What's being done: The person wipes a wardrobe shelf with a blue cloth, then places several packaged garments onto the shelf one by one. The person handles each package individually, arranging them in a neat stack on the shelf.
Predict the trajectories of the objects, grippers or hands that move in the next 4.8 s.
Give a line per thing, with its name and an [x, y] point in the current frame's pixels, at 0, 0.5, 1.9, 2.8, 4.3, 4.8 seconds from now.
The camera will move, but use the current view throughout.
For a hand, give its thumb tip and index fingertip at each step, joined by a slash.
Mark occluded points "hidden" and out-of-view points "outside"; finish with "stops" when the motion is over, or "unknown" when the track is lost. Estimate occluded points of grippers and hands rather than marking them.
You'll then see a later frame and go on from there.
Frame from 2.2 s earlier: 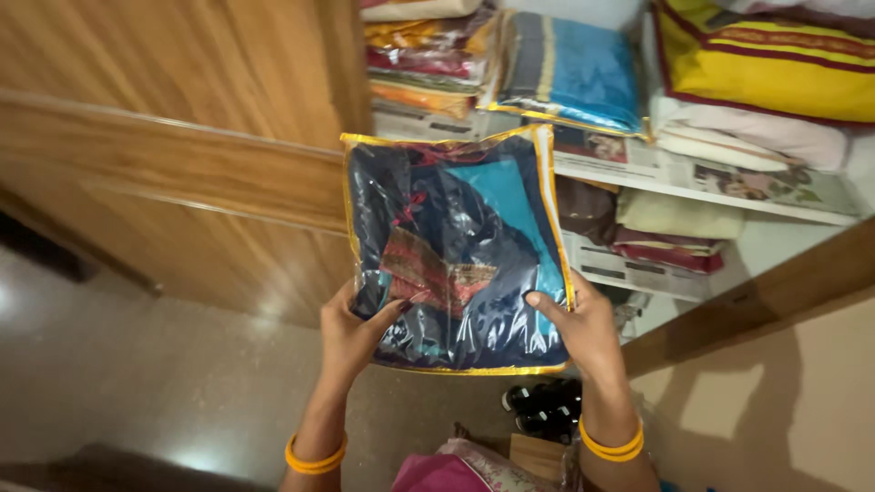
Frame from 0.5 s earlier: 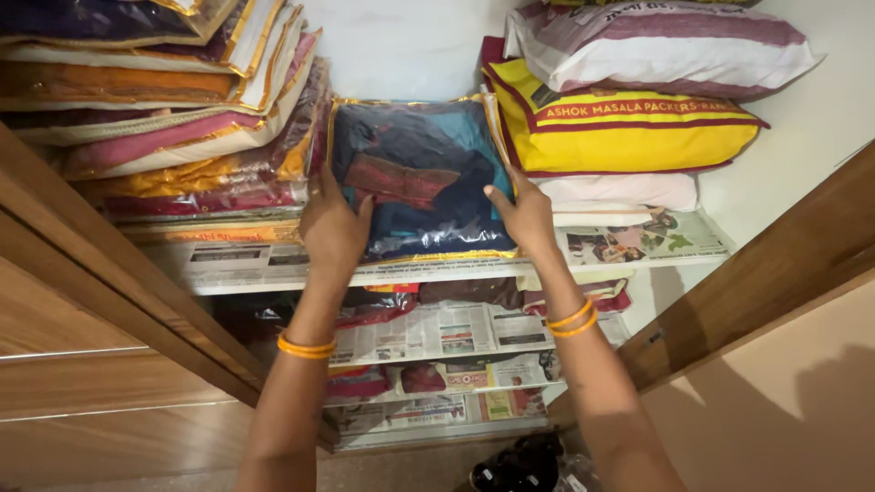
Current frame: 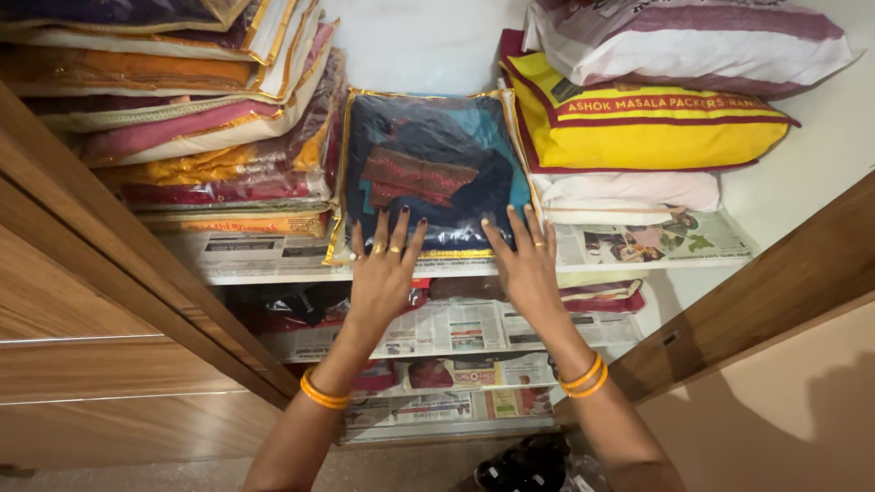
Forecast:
navy and teal garment in clear bag: [431, 175] [418, 138] [406, 126] [406, 126] hidden hidden
left hand: [410, 257]/[419, 220] [395, 195]/[408, 158] [395, 257]/[393, 217] [190, 459]/[147, 429] outside outside
right hand: [497, 251]/[484, 219] [481, 191]/[468, 157] [437, 256]/[425, 214] [196, 455]/[159, 420] outside outside

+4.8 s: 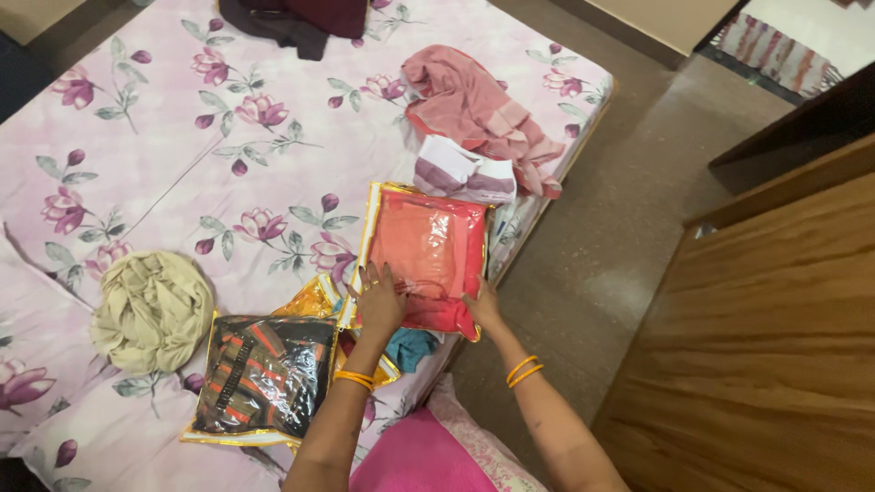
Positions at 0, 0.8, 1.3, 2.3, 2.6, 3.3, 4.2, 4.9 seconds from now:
coral pink garment in clear bag: [424, 260] [425, 265] [426, 263] [529, 282] [593, 306] [759, 440] outside hidden
left hand: [406, 292]/[385, 263] [383, 290]/[360, 287] [394, 262]/[388, 268] [473, 290]/[470, 270] [523, 308]/[527, 274] [628, 389]/[647, 356] outside outside
right hand: [458, 289]/[476, 264] [456, 288]/[474, 275] [464, 274]/[462, 270] [562, 318]/[566, 305] [610, 356]/[622, 347] outside outside outside

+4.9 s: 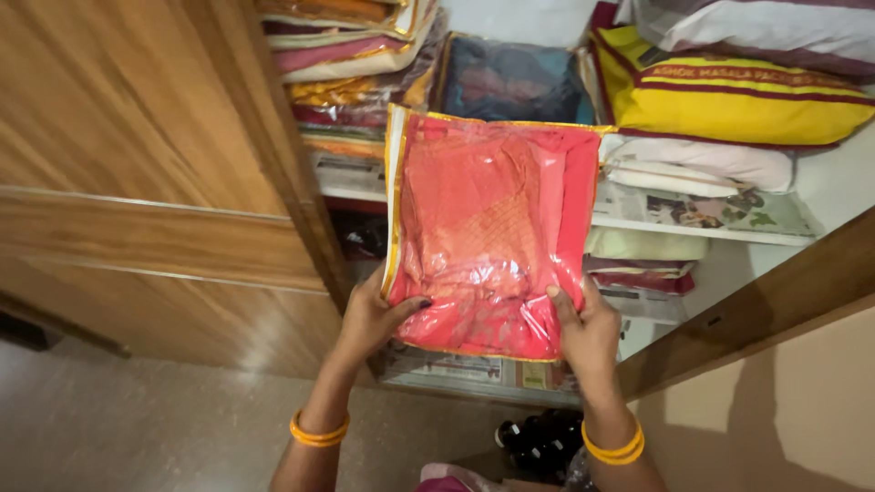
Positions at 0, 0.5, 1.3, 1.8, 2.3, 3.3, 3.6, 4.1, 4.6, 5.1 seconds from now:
coral pink garment in clear bag: [492, 235] [527, 155] [509, 114] [514, 120] [521, 123] [527, 96] [525, 93] [525, 91] [522, 94] [519, 88]
left hand: [426, 300]/[412, 255] [482, 196]/[468, 158] [480, 116]/[451, 75] [499, 157]/[488, 124] [508, 204]/[495, 164] [510, 195]/[490, 145] [509, 195]/[487, 144] [510, 192]/[483, 142] [490, 159]/[470, 113] [481, 179]/[466, 126]
right hand: [550, 287]/[565, 263] [607, 184]/[621, 158] [587, 106]/[621, 84] [552, 167]/[571, 129] [532, 171]/[508, 137] [524, 157]/[520, 123] [537, 173]/[539, 129] [557, 164]/[543, 124] [537, 158]/[568, 121] [532, 157]/[574, 118]

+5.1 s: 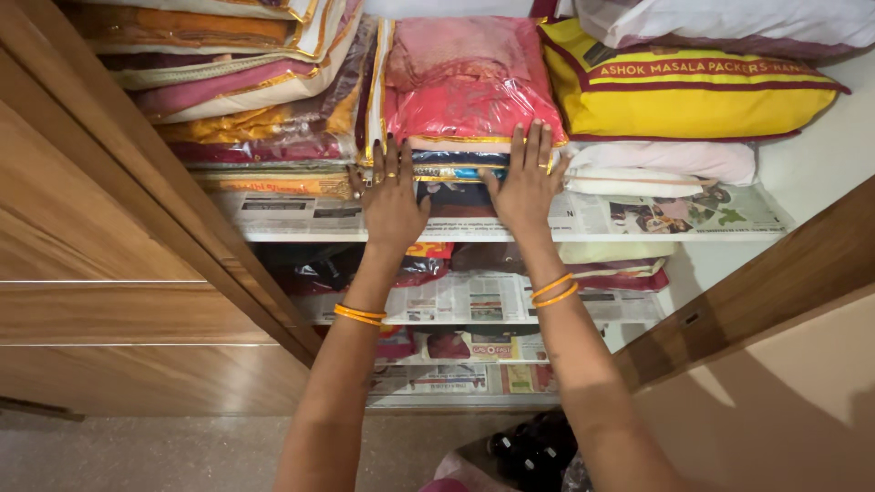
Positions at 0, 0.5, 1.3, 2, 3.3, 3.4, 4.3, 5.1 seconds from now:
left hand: [425, 200]/[401, 144] [432, 215]/[407, 175] [351, 324]/[333, 281] outside/[159, 470] outside outside outside outside
right hand: [479, 171]/[521, 126] [460, 214]/[480, 181] [361, 325]/[346, 284] [216, 486]/[174, 458] outside outside outside outside

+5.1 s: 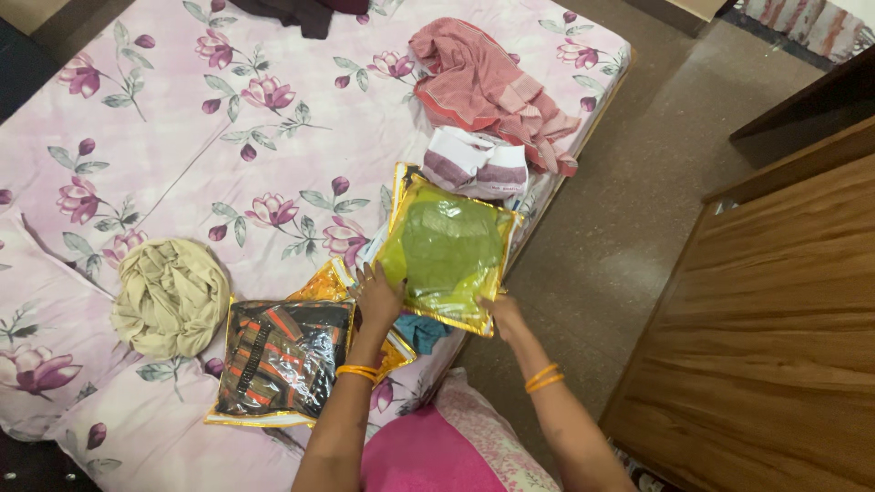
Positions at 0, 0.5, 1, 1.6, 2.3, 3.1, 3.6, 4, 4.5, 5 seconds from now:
green garment in clear bag: [448, 254] [449, 268] [450, 273] [465, 278] [565, 296] outside outside outside hidden hidden
left hand: [404, 282]/[375, 260] [406, 280]/[386, 270] [413, 286]/[399, 281] [437, 296]/[434, 260] [519, 304]/[529, 261] [707, 440]/[765, 409] outside outside unknown
right hand: [472, 293]/[470, 291] [479, 304]/[478, 300] [482, 293]/[480, 298] [500, 303]/[514, 277] [596, 337]/[624, 313] outside outside outside unknown

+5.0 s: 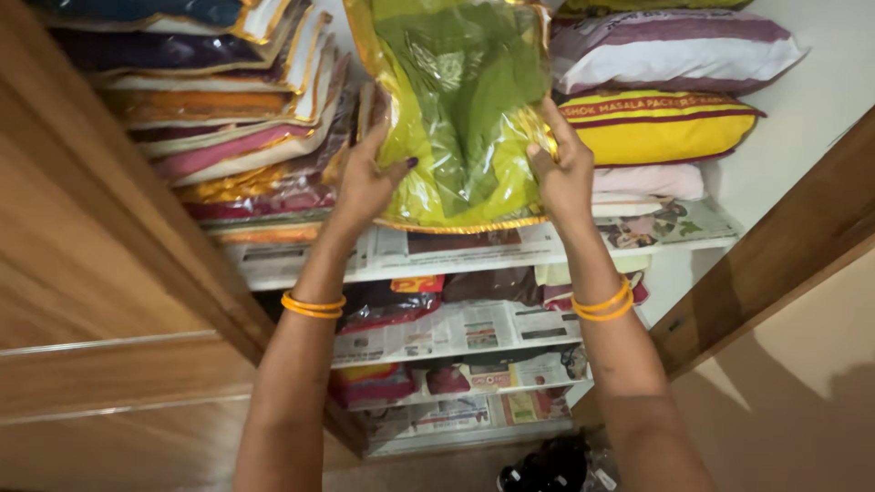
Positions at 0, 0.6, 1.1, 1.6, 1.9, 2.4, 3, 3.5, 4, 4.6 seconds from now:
green garment in clear bag: [458, 109] [454, 112] [448, 109] [451, 108] [449, 104] [453, 106] [449, 101] [450, 100] [436, 102] [436, 102]
left hand: [413, 161]/[402, 115] [413, 116]/[388, 71] [395, 112]/[375, 60] [450, 133]/[431, 96] [440, 127]/[421, 95] [451, 192]/[427, 159] [438, 187]/[412, 152] [431, 190]/[412, 153] [417, 270]/[393, 236] [326, 370]/[297, 343]
right hand: [530, 149]/[546, 100] [529, 101]/[547, 66] [519, 93]/[526, 72] [500, 130]/[517, 99] [497, 142]/[512, 108] [468, 187]/[482, 149] [458, 180]/[474, 138] [465, 209]/[482, 170] [433, 275]/[448, 241] [333, 369]/[334, 329]

